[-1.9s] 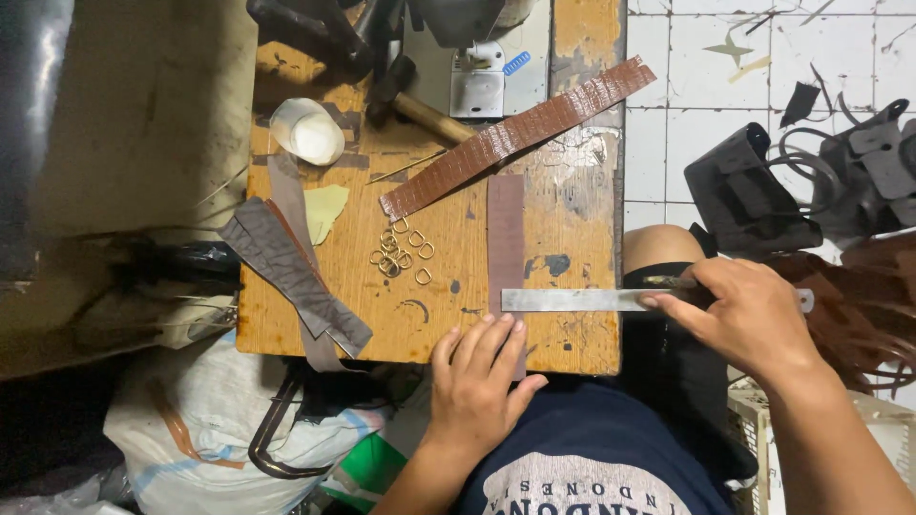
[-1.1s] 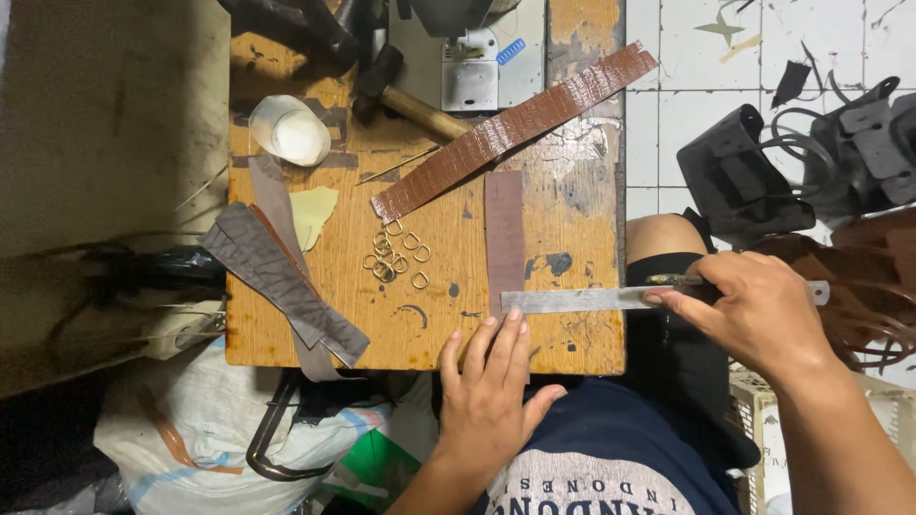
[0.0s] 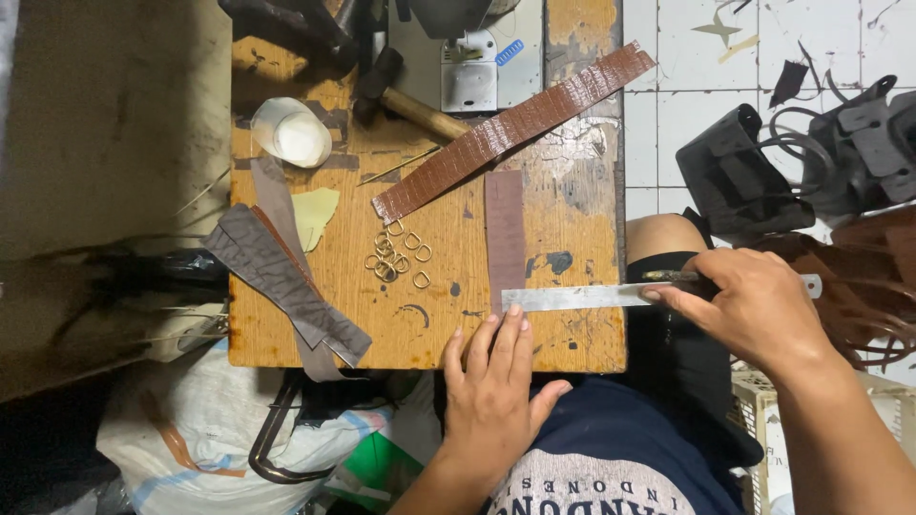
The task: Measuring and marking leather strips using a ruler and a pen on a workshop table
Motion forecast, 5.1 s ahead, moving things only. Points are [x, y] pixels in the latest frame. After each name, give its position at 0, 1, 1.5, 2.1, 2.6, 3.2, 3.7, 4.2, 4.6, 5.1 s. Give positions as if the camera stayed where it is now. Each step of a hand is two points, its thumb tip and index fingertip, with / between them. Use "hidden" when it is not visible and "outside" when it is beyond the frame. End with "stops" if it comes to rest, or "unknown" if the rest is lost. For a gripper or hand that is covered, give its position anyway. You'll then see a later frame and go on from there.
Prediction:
steel ruler: [660, 293] [656, 298] [655, 297] [655, 302] [729, 251] [657, 259] [597, 285] [537, 303] [529, 302] [530, 306]
dark pen: [687, 276] [531, 288] [528, 283] [704, 302] [796, 293] [718, 362] [664, 389] [594, 402] [572, 400] [624, 445]
short mauve leather strip: [505, 273] [505, 273] [505, 273] [505, 273] [543, 390] [545, 281] [519, 279] [524, 283] [530, 275] [530, 275]
left hand: [571, 382]/[528, 326] [569, 385]/[526, 342] [569, 385]/[530, 329] [522, 372]/[529, 335] [569, 479]/outside [505, 294]/[489, 252] [504, 272]/[466, 230] [495, 284]/[461, 247] [490, 288]/[469, 246] [489, 289]/[466, 244]
right hand: [656, 297]/[691, 287] [502, 307]/[504, 301] [502, 308]/[501, 304] [680, 330]/[697, 304] [748, 305]/[753, 302] [699, 352]/[708, 310] [644, 369]/[645, 325] [586, 374]/[583, 335] [568, 378]/[564, 336] [610, 415]/[613, 372]

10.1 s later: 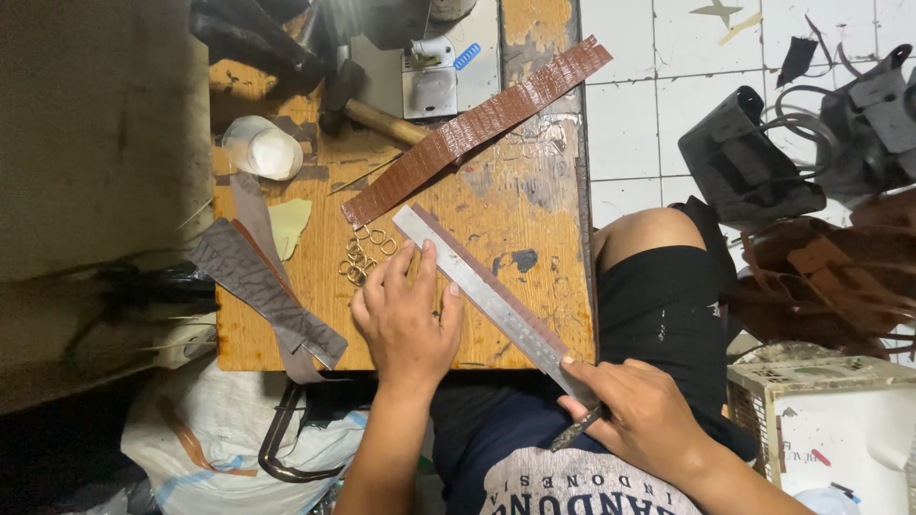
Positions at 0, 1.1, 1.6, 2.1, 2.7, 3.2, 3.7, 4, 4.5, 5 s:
steel ruler: [491, 303] [502, 316] [500, 315] [501, 312] [495, 311] [496, 308] [499, 309] [537, 323] [634, 258] [731, 213]
dark pen: [580, 428] [571, 260] [455, 199] [495, 243] [573, 314] [608, 361] [603, 377] [670, 363] [715, 352] [726, 327]
short mauve leather strip: [487, 278] [487, 278] [487, 278] [487, 278] [487, 278] [487, 278] [487, 278] [487, 311] [497, 334] [316, 384]
left hand: [451, 290]/[428, 244] [490, 312]/[430, 247] [488, 311]/[432, 250] [482, 309]/[431, 246] [511, 333]/[428, 244] [523, 331]/[424, 237] [519, 329]/[425, 247] [531, 368]/[454, 299] [519, 374]/[505, 343] [297, 339]/[289, 320]
right hand: [563, 403]/[567, 366] [529, 263]/[515, 256] [427, 205]/[423, 196] [463, 252]/[465, 246] [531, 320]/[533, 313] [569, 356]/[569, 359] [585, 406]/[594, 368] [630, 407]/[612, 379] [678, 388]/[670, 367] [684, 346]/[678, 336]

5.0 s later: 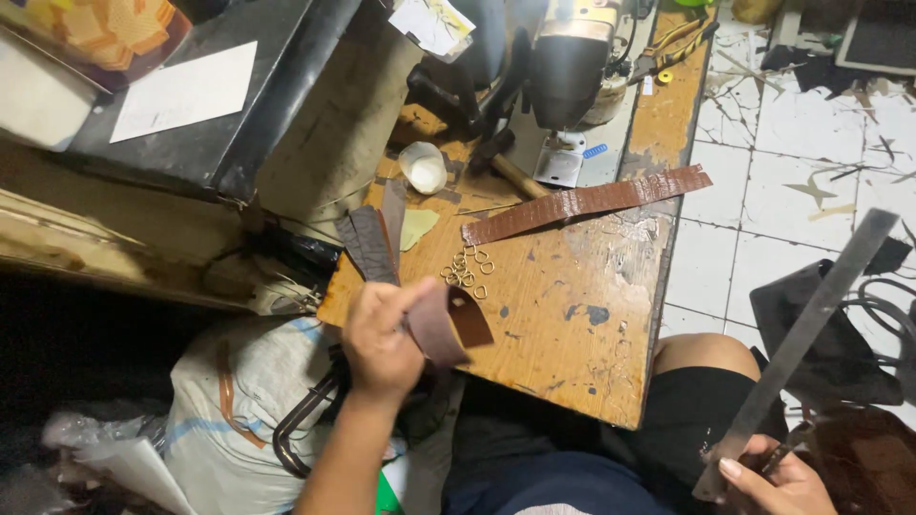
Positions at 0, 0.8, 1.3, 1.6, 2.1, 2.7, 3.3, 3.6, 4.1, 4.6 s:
steel ruler: [797, 351] [789, 356] [771, 363] [753, 382] [748, 381] [760, 329] [776, 339] [828, 368] [740, 342] [641, 399]
dark pen: [773, 459] [760, 443] [765, 439] [764, 450] [759, 447] [727, 415] [743, 425] [746, 449] [711, 476] [673, 505]
short mauve leather strip: [441, 326] [401, 268] stops
long brown croc-pattern leather strip: [587, 200] [587, 200] [587, 200] [598, 199] [599, 218] [568, 314] [570, 315] [627, 399] [619, 438] [610, 495]
left hand: [419, 301]/[426, 282] [399, 286]/[378, 251] [507, 262]/[496, 227] [536, 226]/[552, 202] [560, 225]/[565, 213] [529, 355]/[533, 334] [533, 356]/[538, 337] [562, 406]/[584, 399] [555, 408]/[546, 394] [559, 341]/[557, 309]
right hand: [725, 465]/[721, 454] [717, 449]/[718, 438] [723, 439]/[736, 428] [718, 453]/[734, 443] [714, 450]/[723, 440] [686, 402]/[687, 400] [699, 420]/[705, 426] [700, 430]/[713, 387] [679, 467]/[682, 474] outside

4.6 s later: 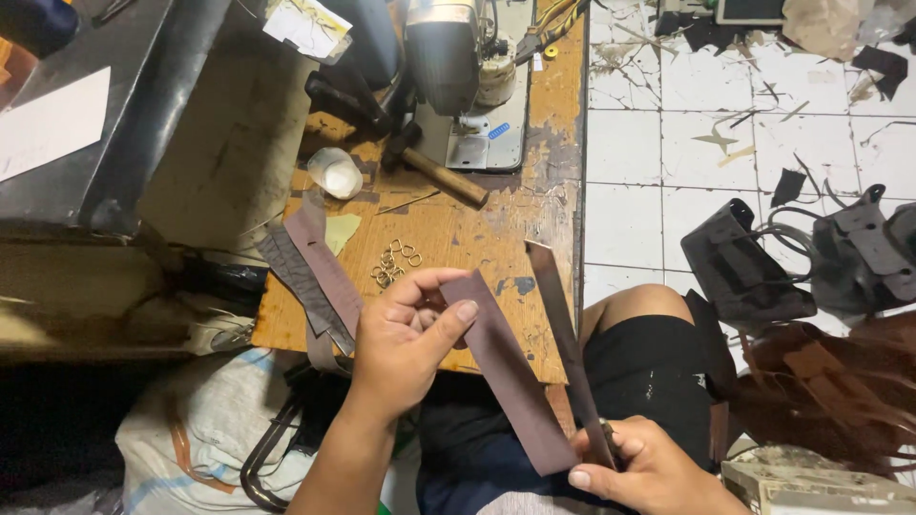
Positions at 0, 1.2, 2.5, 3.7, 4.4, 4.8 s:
steel ruler: [568, 351] [619, 328] [620, 318] [620, 319] [617, 319] [597, 302]
dark pen: [608, 441] [673, 315] [667, 296] [663, 298] [662, 295] [604, 278]
long brown croc-pattern leather strip: [545, 443] [485, 395] stops
left hand: [470, 309]/[464, 280] [489, 339]/[485, 321] stops
right hand: [573, 475]/[563, 464] [649, 331]/[691, 330] [644, 314]/[703, 320] [637, 318]/[695, 325] [639, 317]/[670, 291] [575, 278]/[560, 291]

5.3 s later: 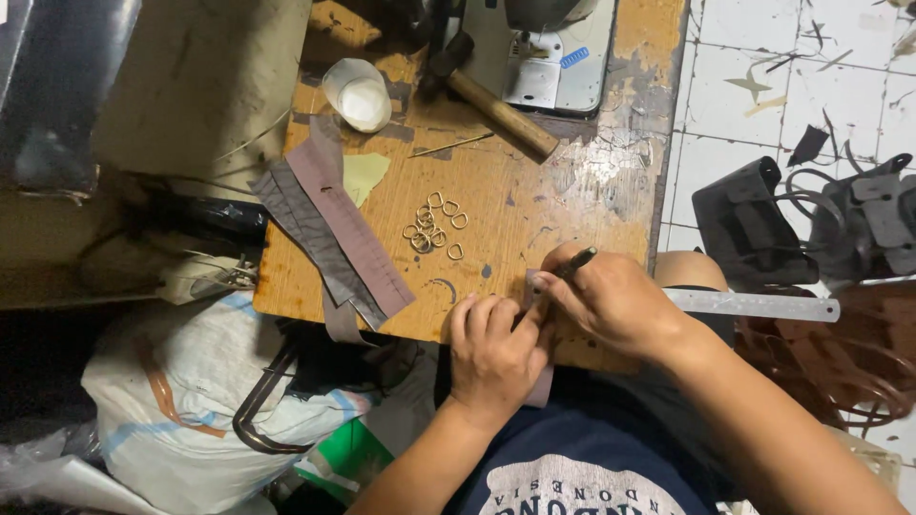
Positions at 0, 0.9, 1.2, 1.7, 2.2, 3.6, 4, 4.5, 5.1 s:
steel ruler: [687, 300] [693, 301] [672, 301] [715, 298] [699, 311] [708, 281] stops
dark pen: [567, 267] [650, 239] [724, 298] [779, 321] [768, 339] [746, 273] [742, 268] [738, 265] [741, 261]
long brown croc-pattern leather strip: [541, 388] [541, 387] [538, 388] [531, 360] [543, 237] [565, 248] stops
left hand: [535, 331]/[537, 316] [549, 325]/[547, 302] [560, 334]/[533, 287] [548, 304]/[545, 242] [577, 132]/[582, 128] [601, 371]/[586, 305] [616, 378]/[587, 298] stops
right hand: [538, 279]/[543, 271] [664, 258]/[645, 225] [700, 313]/[722, 308] [747, 325]/[747, 326] [737, 343]/[739, 354] [721, 284]/[749, 280] [713, 279]/[748, 275] [709, 281]/[755, 286] [707, 276]/[758, 294]

